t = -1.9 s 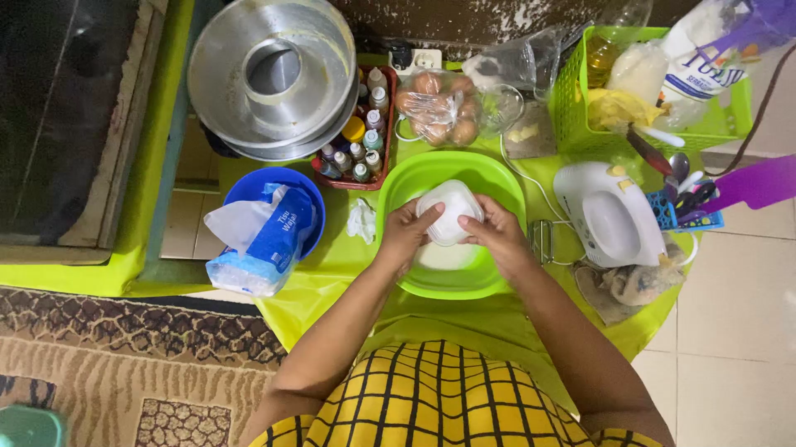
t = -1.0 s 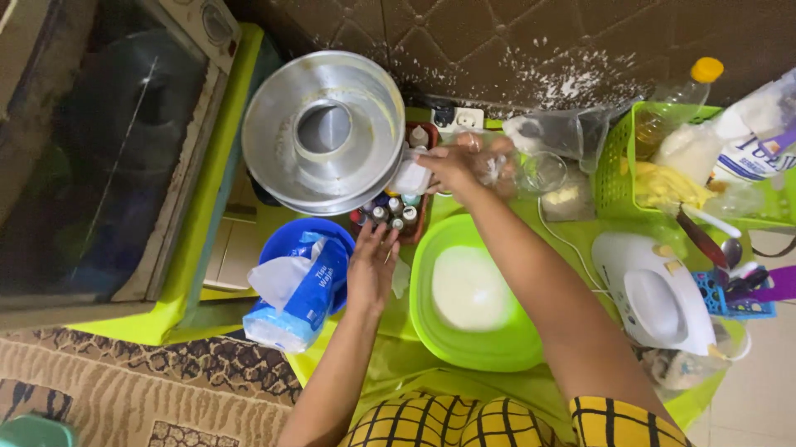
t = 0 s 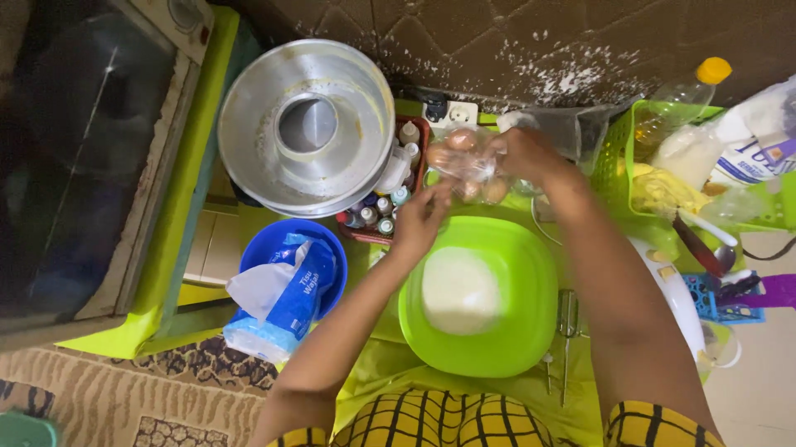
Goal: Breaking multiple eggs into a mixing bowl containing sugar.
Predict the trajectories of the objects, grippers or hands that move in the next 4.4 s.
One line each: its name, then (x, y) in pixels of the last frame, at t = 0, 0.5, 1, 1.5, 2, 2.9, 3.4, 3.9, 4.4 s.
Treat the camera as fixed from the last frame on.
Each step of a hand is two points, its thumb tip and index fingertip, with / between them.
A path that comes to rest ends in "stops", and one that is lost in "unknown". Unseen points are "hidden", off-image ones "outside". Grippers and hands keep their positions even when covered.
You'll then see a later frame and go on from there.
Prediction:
clear plastic bag of eggs: (469, 164) (485, 164) (489, 168) (481, 169) (480, 168) (481, 174) (474, 179) stops
left hand: (454, 202)/(453, 185) (485, 180)/(486, 170) (482, 172)/(481, 170) (474, 168)/(478, 164) (472, 169)/(470, 173) (481, 163)/(475, 160) (479, 172)/(480, 160) (479, 166)/(478, 162) (468, 176)/(469, 166)
right hand: (494, 165)/(486, 167) (518, 153)/(510, 147) (512, 172)/(512, 153) (486, 177)/(482, 171) (489, 182)/(486, 177) (477, 184)/(480, 173) (482, 170)/(483, 169) (466, 180)/(472, 169) (474, 171)/(477, 176)

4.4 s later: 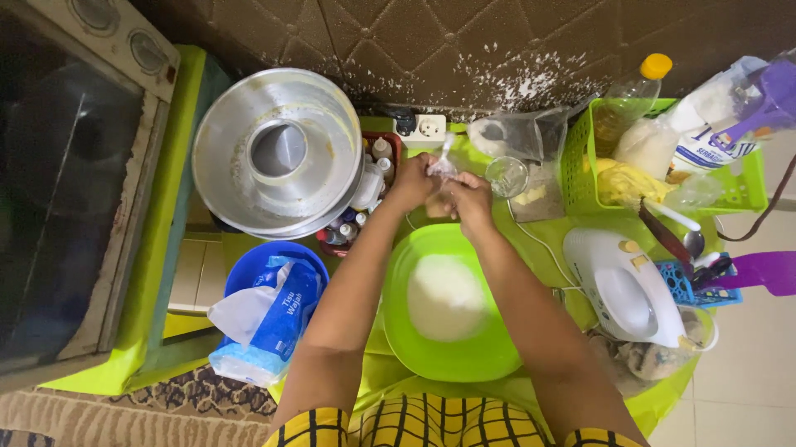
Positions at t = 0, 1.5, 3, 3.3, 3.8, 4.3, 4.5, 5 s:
brown egg: hidden hidden hidden (431, 205) (446, 282) (447, 290) (442, 291) (434, 285)
brown egg: hidden hidden (451, 174) (489, 202) (480, 291) (483, 313) (480, 296) (462, 287)
left hand: (439, 183)/(439, 173) (416, 167)/(423, 164) (419, 208)/(416, 194) (439, 234)/(427, 175) (434, 282)/(443, 266) (433, 286)/(443, 275) (430, 286)/(437, 277) (458, 308)/(453, 275)
right hand: (444, 178)/(448, 182) (474, 204)/(486, 223) (450, 193)/(454, 160) (493, 213)/(478, 176) (466, 304)/(484, 271) (466, 324)/(486, 301) (470, 304)/(486, 275) (467, 279)/(464, 278)

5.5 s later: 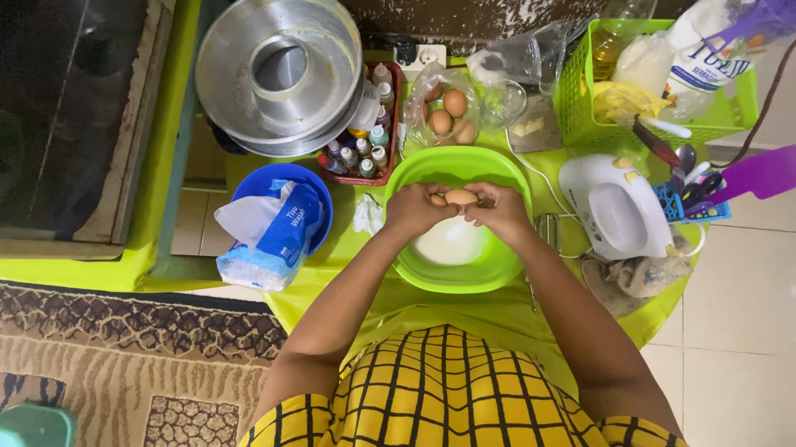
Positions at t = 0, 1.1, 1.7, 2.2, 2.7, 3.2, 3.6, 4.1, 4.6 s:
aluminium ring cake pan with metal lid underneath: (279, 72) (279, 72) (279, 72) (279, 72) (279, 72) (284, 77) (288, 80) (271, 19) (237, 3)
brown egg: (438, 200) hidden hidden (437, 207) (429, 206) (322, 179) (324, 173) (282, 150) (252, 142)
brown egg: (461, 196) (507, 172) (532, 172) (483, 194) (462, 198) (470, 181) (472, 170) (404, 114) hidden
left hand: (459, 212)/(446, 195) (450, 182)/(484, 170) (452, 186)/(487, 172) (455, 214)/(463, 187) (453, 220)/(457, 179) (304, 160)/(322, 161) (311, 152)/(317, 162) (271, 115)/(277, 134) (235, 99)/(251, 117)
right hand: (467, 215)/(467, 190) (521, 180)/(496, 182) (551, 179)/(526, 181) (500, 198)/(495, 182) (476, 211)/(473, 188) (484, 195)/(477, 172) (488, 182)/(480, 160) (422, 124)/(418, 110) (323, 79)/(332, 72)

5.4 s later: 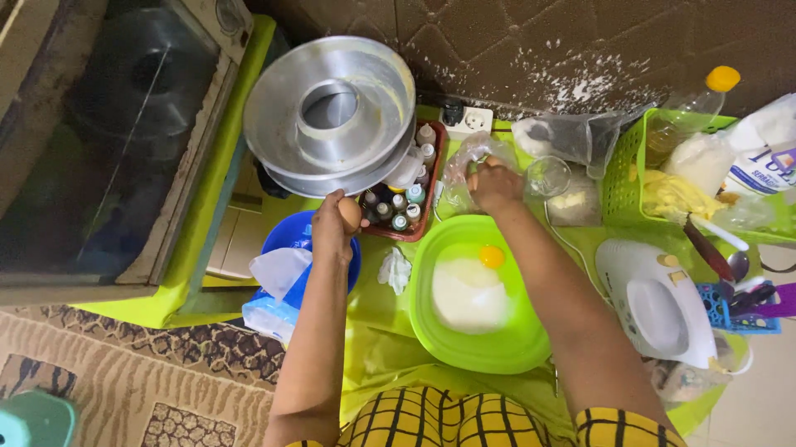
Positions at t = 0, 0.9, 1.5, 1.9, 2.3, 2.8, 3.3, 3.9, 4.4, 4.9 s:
aluminium ring cake pan with metal lid underneath: (330, 113) (338, 134) stops
brown egg: (350, 212) (351, 227) (484, 274) (480, 276) (473, 278) (474, 276) (473, 279) hidden hidden hidden
brown egg: hidden (517, 228) (546, 301) (539, 288) (507, 283) (500, 275) (497, 279) (490, 277) (523, 286) (494, 259)
left hand: (340, 189)/(345, 198) (331, 203)/(349, 213) (475, 265)/(484, 263) (473, 264)/(481, 264) (500, 303)/(503, 266) (497, 297)/(484, 270) (498, 298)/(481, 272) (472, 288)/(483, 261) (504, 287)/(535, 282) (489, 287)/(513, 274)
right hand: (466, 189)/(478, 177) (529, 238)/(518, 208) (521, 305)/(557, 290) (521, 299)/(552, 272) (519, 281)/(508, 271) (500, 293)/(506, 261) (499, 294)/(504, 266) (514, 297)/(500, 272) (560, 281)/(549, 267) (453, 296)/(466, 286)

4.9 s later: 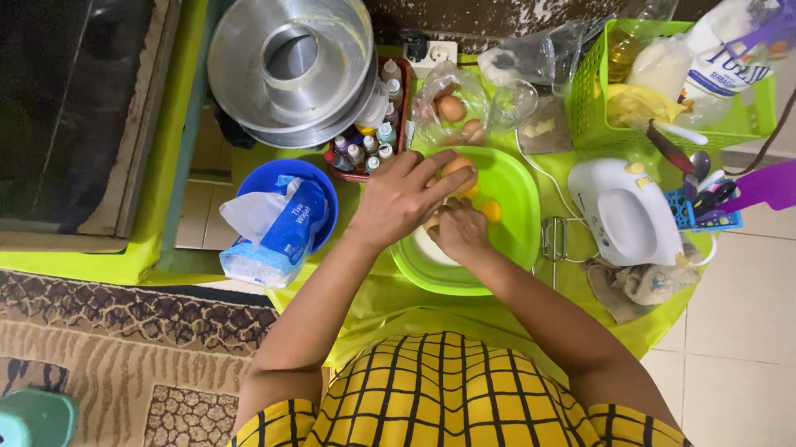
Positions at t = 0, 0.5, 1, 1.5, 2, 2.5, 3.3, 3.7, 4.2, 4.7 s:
aluminium ring cake pan with metal lid underneath: (291, 62) (291, 62) (291, 62) (291, 62) (291, 62) (291, 62) (295, 38) outside (298, 39) (292, 55)
brown egg: hidden hidden hidden hidden (433, 219) (392, 195) (330, 158) (288, 147) (323, 158) (323, 162)
brown egg: (459, 175) (453, 171) (469, 175) (455, 198) (464, 185) (470, 187) (445, 121) hidden hidden hidden
left hand: (446, 180)/(469, 168) (433, 172)/(461, 163) (450, 177)/(473, 164) (438, 209)/(454, 186) (451, 201)/(452, 174) (437, 180)/(416, 149) (318, 130)/(327, 135) (276, 109)/(281, 123) (312, 130)/(315, 140) (306, 136)/(312, 149)
right hand: (429, 229)/(441, 219) (427, 231)/(445, 225) (511, 215)/(503, 204) (496, 217)/(501, 198) (501, 191)/(492, 184) (485, 184)/(468, 182) (459, 113)/(450, 119) (380, 98)/(375, 102) (469, 94)/(461, 88) (445, 121)/(453, 110)

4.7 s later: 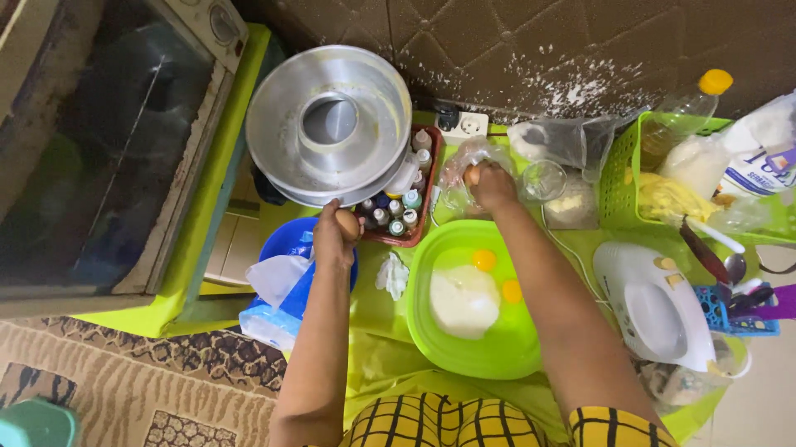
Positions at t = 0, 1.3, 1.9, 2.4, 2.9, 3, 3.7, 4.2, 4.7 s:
brown egg: (347, 223) (389, 246) (395, 249) (389, 247) (416, 248) (427, 254) (445, 274) (448, 270) (463, 269)
brown egg: hidden hidden hidden hidden (488, 182) (509, 198) (556, 249) (551, 253) hidden
brown egg: hidden hidden hidden hidden hidden (533, 226) hidden hidden (515, 291)
left hand: (334, 198)/(338, 209) (375, 217)/(396, 215) (380, 221)/(402, 217) (376, 222)/(397, 217) (404, 231)/(422, 220) (418, 239)/(433, 228) (438, 258)/(451, 251) (441, 259)/(449, 257) (453, 256)/(462, 262)
right hand: (472, 187)/(480, 175) (463, 176)/(469, 173) (486, 167)/(481, 170) (472, 171)/(478, 173) (482, 193)/(491, 185) (516, 205)/(506, 194) (547, 247)/(559, 244) (578, 236)/(591, 243) (495, 297)/(524, 275)

